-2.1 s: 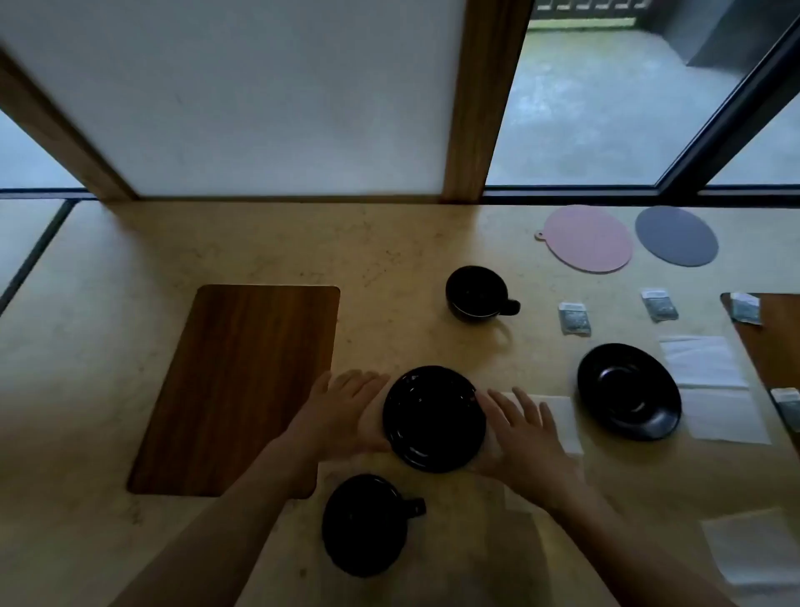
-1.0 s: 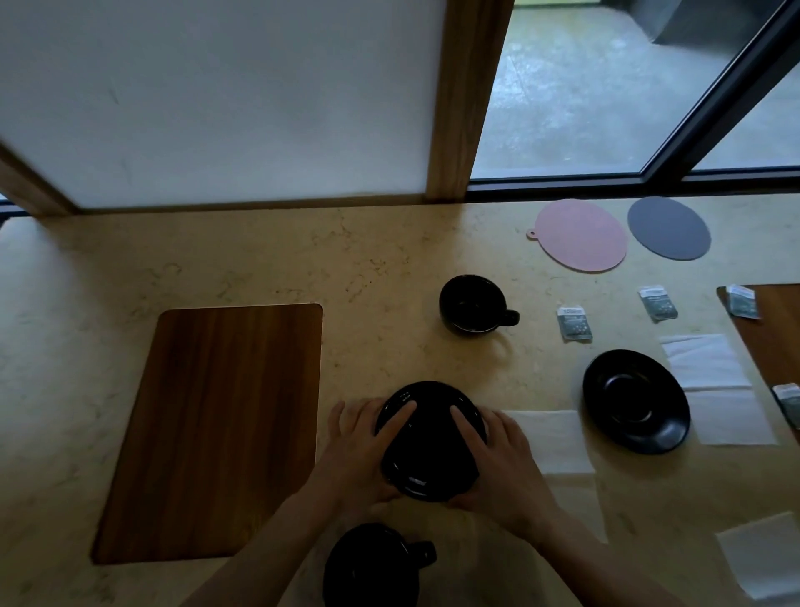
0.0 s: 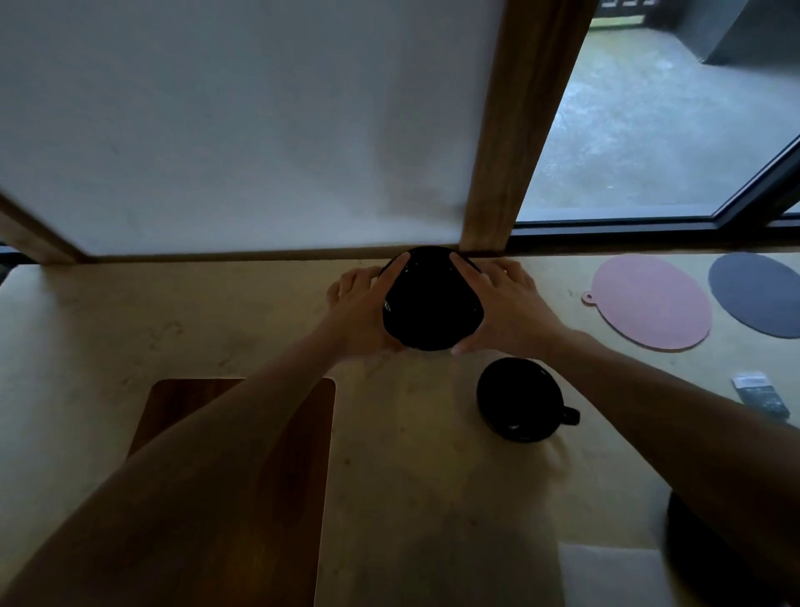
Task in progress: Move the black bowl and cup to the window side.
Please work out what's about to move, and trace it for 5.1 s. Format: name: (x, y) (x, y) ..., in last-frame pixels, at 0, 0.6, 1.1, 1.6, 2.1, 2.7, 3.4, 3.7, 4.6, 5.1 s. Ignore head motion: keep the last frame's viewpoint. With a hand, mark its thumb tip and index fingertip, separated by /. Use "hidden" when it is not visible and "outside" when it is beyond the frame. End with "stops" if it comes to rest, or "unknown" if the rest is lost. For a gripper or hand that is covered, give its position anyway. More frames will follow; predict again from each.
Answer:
black saucer with ringed center: (712, 557) (712, 557) (712, 557) (712, 557) (712, 557) (712, 557) (727, 539) (738, 540) (625, 358) (553, 284)
left hand: (412, 346)/(402, 253) (423, 334)/(420, 251) (419, 333)/(417, 250) (434, 327)/(413, 249) (617, 491)/(584, 376) outside/(689, 495) outside/(725, 500) outside/(724, 493) (622, 427)/(613, 304) (544, 326)/(534, 243)
right hand: (450, 349)/(458, 252) (457, 334)/(463, 253) (454, 332)/(457, 254) (491, 324)/(505, 254) (686, 475)/(707, 387) outside outside/(782, 499) outside/(794, 491) (657, 425)/(674, 311) (575, 327)/(588, 249)

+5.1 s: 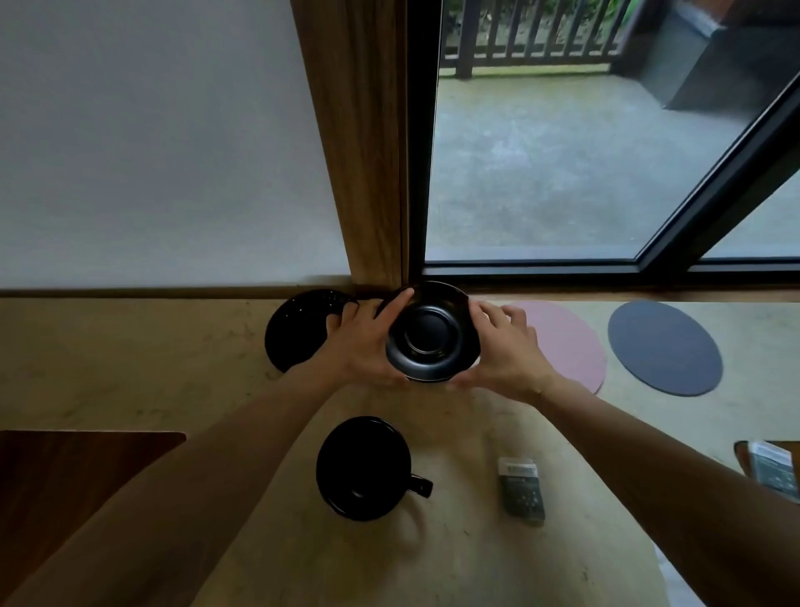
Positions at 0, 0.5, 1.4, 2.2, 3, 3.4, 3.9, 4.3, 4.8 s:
black cup: outside outside outside outside outside outside outside outside (260, 369)
left hand: (413, 378)/(408, 288) (411, 373)/(405, 293) (366, 410)/(344, 328) outside outside outside outside outside/(165, 535) (240, 432)/(235, 341)
right hand: (445, 380)/(466, 295) (438, 378)/(461, 301) (446, 404)/(463, 329) outside outside outside outside outside/(254, 596) (313, 385)/(320, 366)

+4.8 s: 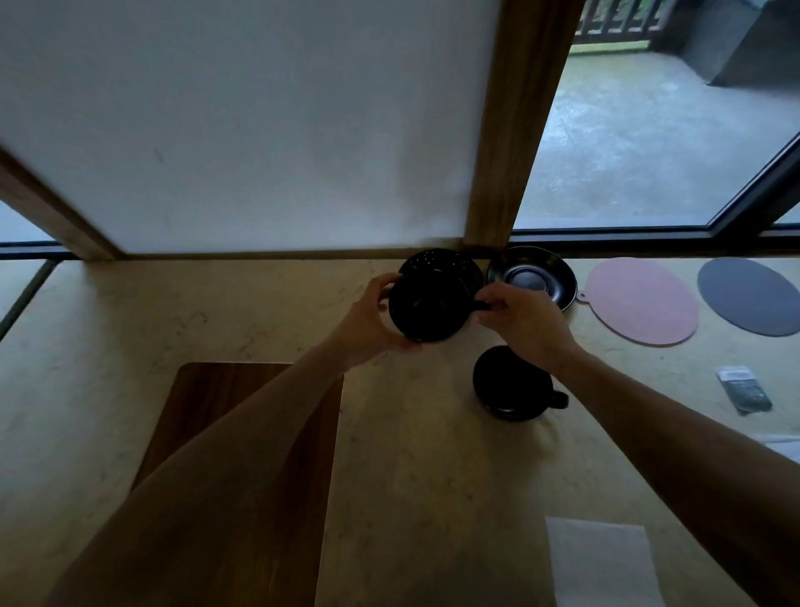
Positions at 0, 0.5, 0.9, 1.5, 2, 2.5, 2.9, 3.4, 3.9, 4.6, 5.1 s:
black cup: (429, 303) (437, 268) stops
black cup with shiny rim: (512, 383) (512, 383) (512, 383) (512, 383) (512, 383) (511, 381) (512, 382) (532, 363) (546, 312) (545, 265) (541, 266)
left hand: (419, 350)/(401, 282) (431, 302)/(410, 254) (437, 302)/(417, 256) (428, 301)/(413, 252) (428, 338)/(427, 297) (489, 417)/(488, 338) (494, 423)/(489, 345) (539, 404)/(510, 332) (547, 345)/(519, 284) (540, 295)/(520, 247) (534, 294)/(517, 250)
right hand: (474, 315)/(474, 301) (473, 273)/(471, 262) (477, 275)/(473, 265) (478, 281)/(478, 262) (528, 329)/(525, 311) (566, 403)/(555, 377) (563, 396)/(557, 381) (581, 368)/(574, 355) (595, 312)/(585, 300) (584, 266)/(578, 258) (580, 268)/(572, 262)

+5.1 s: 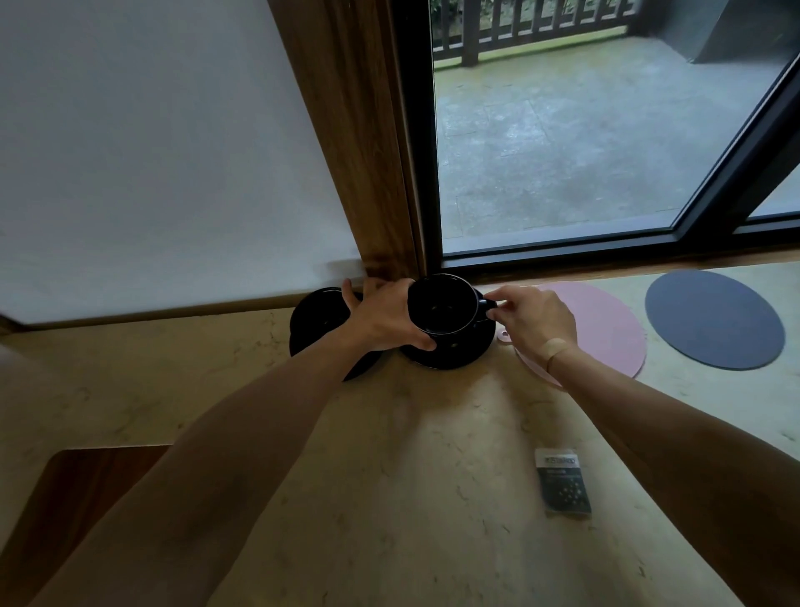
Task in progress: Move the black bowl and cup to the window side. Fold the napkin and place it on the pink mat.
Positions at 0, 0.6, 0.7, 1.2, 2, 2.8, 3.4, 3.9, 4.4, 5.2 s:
left hand: (436, 342)/(421, 287) (437, 344)/(420, 285) (436, 347)/(412, 278) (437, 432)/(392, 333) outside outside outside outside outside outside
right hand: (492, 304)/(485, 297) (490, 307)/(486, 293) (485, 312)/(489, 286) (527, 441)/(548, 387) outside outside outside outside outside outside

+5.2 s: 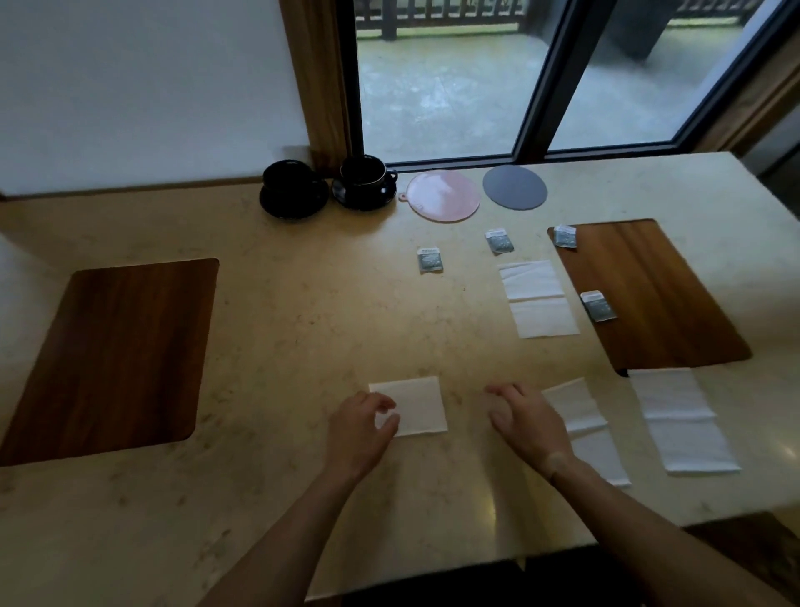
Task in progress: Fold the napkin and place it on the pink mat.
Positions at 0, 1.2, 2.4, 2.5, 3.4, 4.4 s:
white paper napkin: (586, 431) (579, 436) (484, 424) (462, 422) (407, 409) (409, 409)
left hand: (399, 416)/(395, 406) (563, 434)/(552, 423) (450, 399)/(450, 400) (439, 404)/(429, 397) (378, 399)/(376, 404) (381, 400)/(376, 403)
right hand: (491, 411)/(489, 390) (600, 422)/(591, 417) (504, 418)/(498, 408) (485, 413)/(480, 402) (432, 395)/(436, 383) (432, 396)/(437, 378)

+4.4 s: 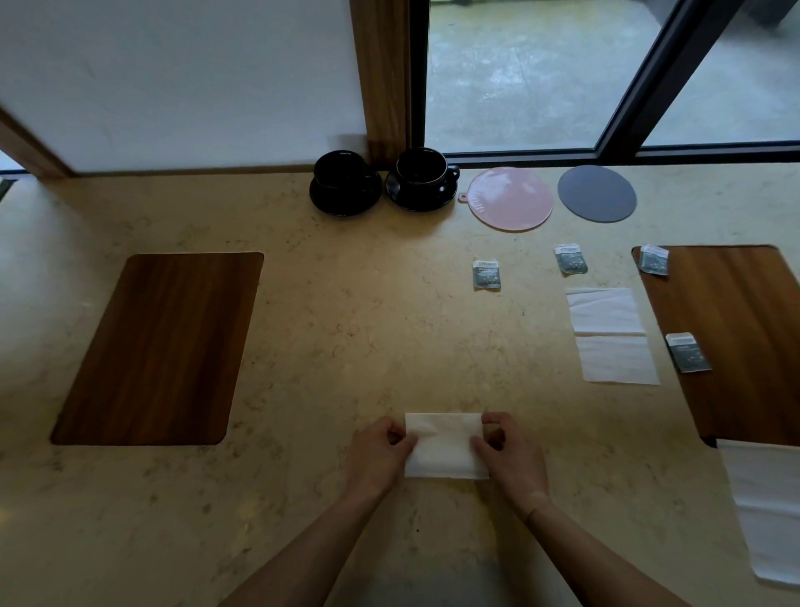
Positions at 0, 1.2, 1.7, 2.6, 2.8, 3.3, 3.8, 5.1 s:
white paper napkin: (766, 509) (766, 509) (766, 509) (754, 507) (758, 510) (755, 503) (742, 487) (495, 461)
left hand: (415, 433)/(410, 435) (415, 429)/(399, 440) (490, 435)/(479, 437) (772, 512)/(752, 493) (792, 520)/(764, 496) (773, 498)/(767, 496) (747, 455)/(745, 463) (473, 452)/(475, 453)
right hand: (472, 436)/(480, 414) (473, 432)/(494, 408) (545, 442)/(554, 419) outside outside outside outside (529, 471)/(526, 449)

